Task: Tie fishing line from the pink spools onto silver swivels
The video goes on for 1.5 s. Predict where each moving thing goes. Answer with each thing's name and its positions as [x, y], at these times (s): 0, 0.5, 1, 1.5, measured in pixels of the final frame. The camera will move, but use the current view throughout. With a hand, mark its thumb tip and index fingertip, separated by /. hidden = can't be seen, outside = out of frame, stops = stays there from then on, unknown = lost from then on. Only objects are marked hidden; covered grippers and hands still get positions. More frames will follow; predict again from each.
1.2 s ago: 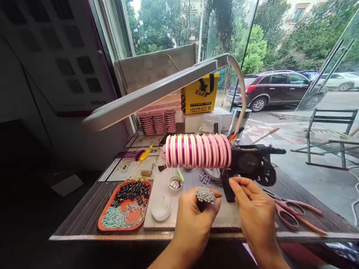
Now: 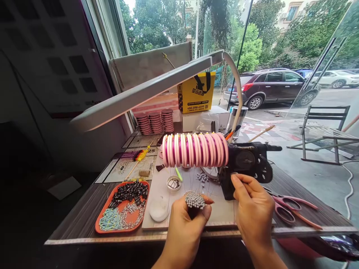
bundle of gray-tipped swivels: [194, 201] [152, 258] [141, 268] outside
left hand: [209, 205]/[209, 202] [160, 258]/outside [150, 266]/outside [144, 265]/outside

